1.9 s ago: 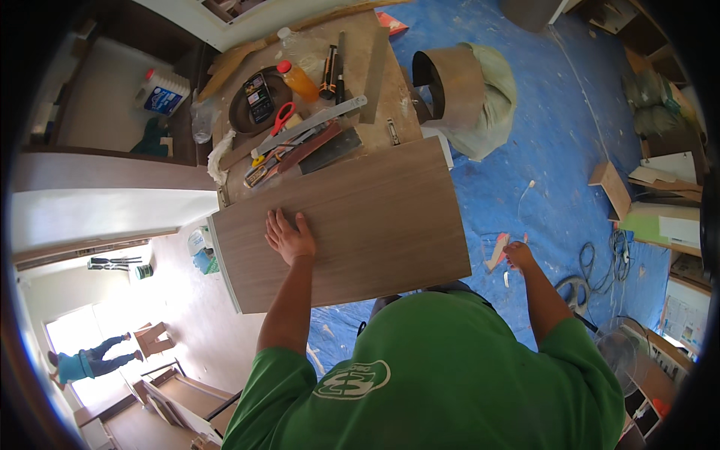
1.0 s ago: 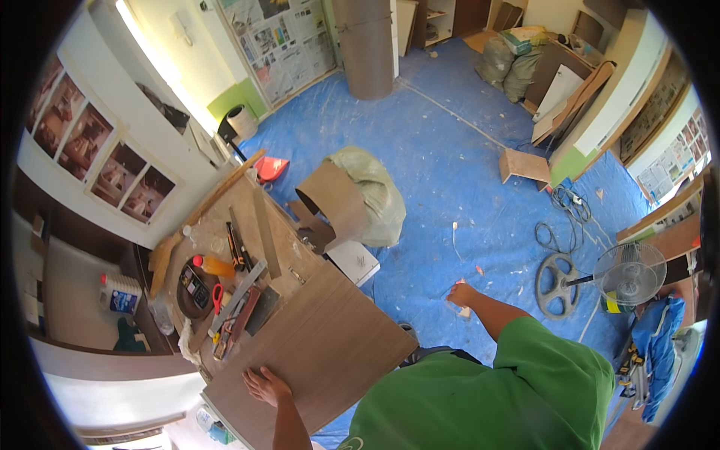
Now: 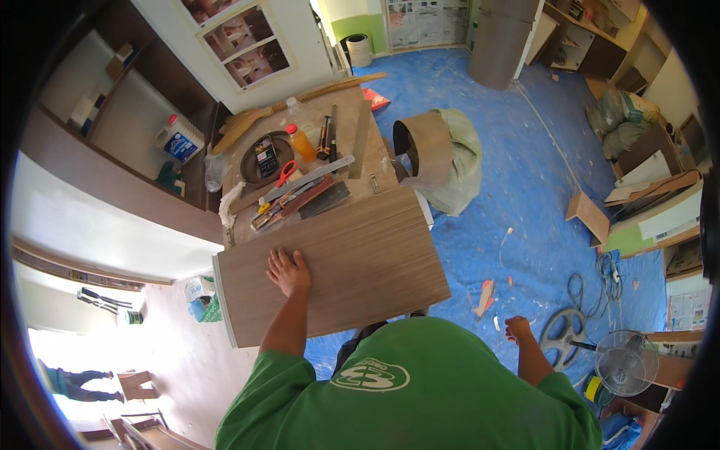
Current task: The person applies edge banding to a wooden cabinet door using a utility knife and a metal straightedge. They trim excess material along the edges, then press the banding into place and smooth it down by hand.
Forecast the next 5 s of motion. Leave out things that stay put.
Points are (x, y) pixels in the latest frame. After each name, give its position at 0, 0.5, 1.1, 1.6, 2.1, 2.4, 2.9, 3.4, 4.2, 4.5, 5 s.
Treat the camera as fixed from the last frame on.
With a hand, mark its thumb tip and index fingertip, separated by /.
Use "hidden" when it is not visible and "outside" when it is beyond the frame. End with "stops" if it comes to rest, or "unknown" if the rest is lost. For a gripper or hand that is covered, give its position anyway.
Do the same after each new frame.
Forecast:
left hand: (296, 253)/(278, 249) (298, 249)/(280, 244) (308, 228)/(293, 223) (412, 347)/(410, 336) (455, 362)/(452, 352) (453, 362)/(450, 354) (474, 344)/(471, 338) (512, 346)/(509, 344) (528, 411)/(526, 407) (540, 413)/(538, 409) (572, 431)/(570, 427)
right hand: (505, 320)/(505, 325) (470, 352)/(472, 357) (445, 416)/(445, 418) (411, 446)/(408, 446) outside outside outside outside outside outside outside

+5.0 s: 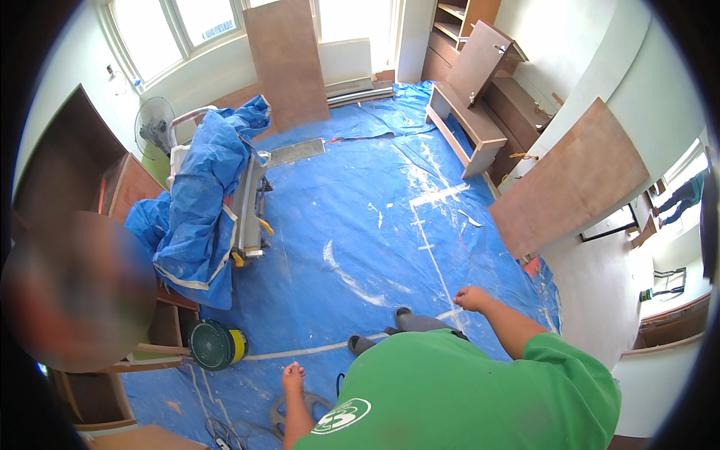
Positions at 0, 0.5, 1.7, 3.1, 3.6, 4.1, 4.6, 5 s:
left hand: (296, 363)/(298, 365) (328, 406)/(335, 412) (422, 394)/(435, 388) (512, 430)/outside outside unknown
right hand: (453, 299)/(457, 300) (425, 256)/(431, 256) (333, 251)/(335, 248) (364, 447)/(363, 444) outside outside outside outside

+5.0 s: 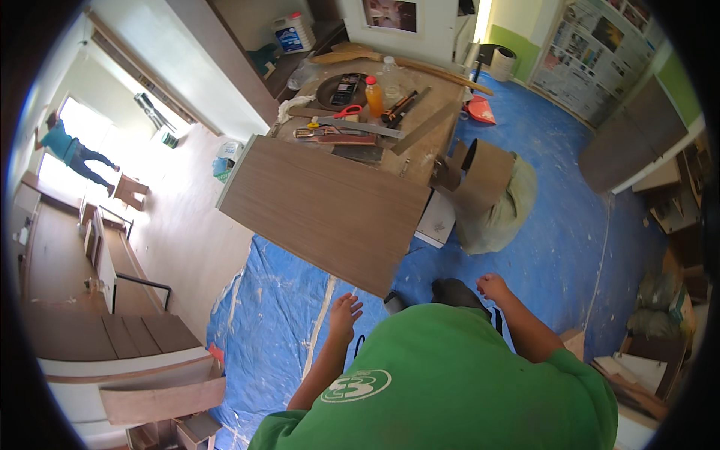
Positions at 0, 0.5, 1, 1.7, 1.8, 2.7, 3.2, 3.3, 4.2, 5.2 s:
left hand: (352, 297)/(351, 294) (364, 300)/(362, 301) (356, 306)/(361, 306) (354, 312)/(358, 315) (354, 311)/(358, 314) (367, 328)/(375, 330) (387, 337)/(388, 345) (389, 347)/(389, 353) (377, 315)/(372, 324) (377, 339)/(372, 347)
right hand: (476, 281)/(478, 287) (419, 206)/(425, 213) (417, 206)/(420, 213) (415, 212)/(418, 219) (415, 212)/(418, 219) (450, 209)/(455, 210) (457, 206)/(459, 206) (451, 209)/(456, 209) (464, 212)/(468, 213) (451, 111)/(452, 116)

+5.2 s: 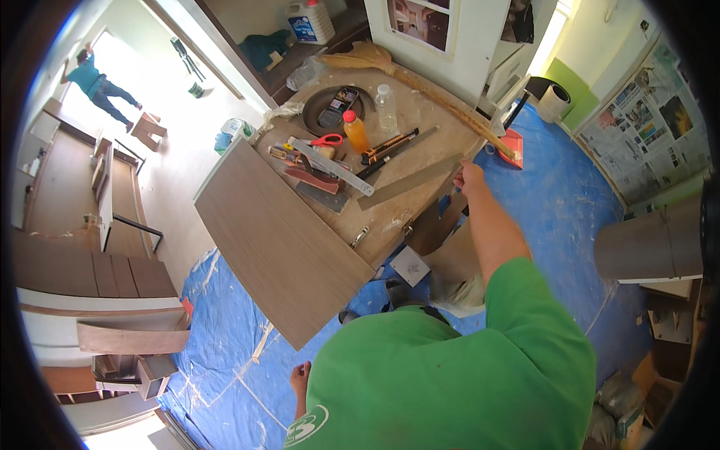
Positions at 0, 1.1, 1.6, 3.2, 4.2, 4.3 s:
wood-grain edge banding strip: (412, 181) (390, 163) (325, 202) (211, 339) (264, 449) (270, 447)
left hand: (308, 361)/(303, 365) (302, 293)/(269, 267) (325, 259)/(302, 231) (253, 329)/(262, 327) (304, 384)/(310, 377) (311, 382)/(317, 375)
right hand: (461, 158)/(461, 164) (499, 104)/(489, 98) (470, 113)/(453, 109) (379, 187)/(388, 189) (378, 356)/(382, 346) (384, 354)/(389, 346)

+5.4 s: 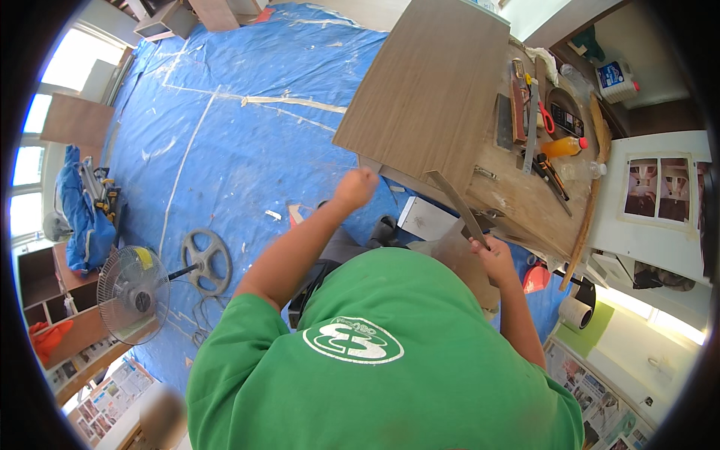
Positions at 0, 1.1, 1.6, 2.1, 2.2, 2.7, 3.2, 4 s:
wood-grain edge banding strip: (460, 205) (452, 206) (437, 193) (386, 180) (386, 179) (393, 175) stops
left hand: (372, 175)/(367, 181) (340, 144)/(344, 147) (353, 160)/(355, 158) (352, 158)/(358, 160) (350, 154)/(355, 157) (349, 152)/(349, 149) (342, 155)/(342, 152) (350, 147)/(351, 149)
right hand: (474, 244)/(472, 242) (470, 243)/(469, 242) (457, 235)/(456, 232) (418, 211)/(420, 201) (418, 208)/(422, 196) (431, 211)/(432, 201) (437, 211)/(437, 207) (446, 214)/(447, 209)

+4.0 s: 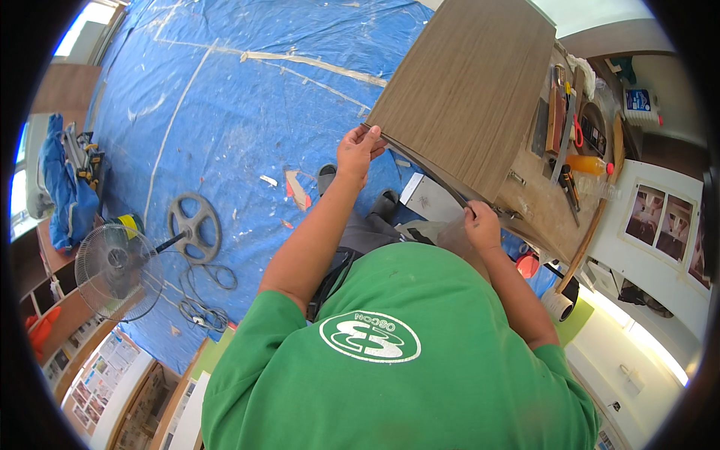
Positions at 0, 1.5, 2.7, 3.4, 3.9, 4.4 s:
left hand: (376, 127)/(374, 127) (366, 124)/(366, 127) (351, 128)/(349, 118) (351, 124)/(350, 119) (349, 124)/(349, 119) (346, 122)/(343, 117)
right hand: (467, 209)/(469, 204) (479, 214)/(482, 212) (479, 208)/(482, 206) stops

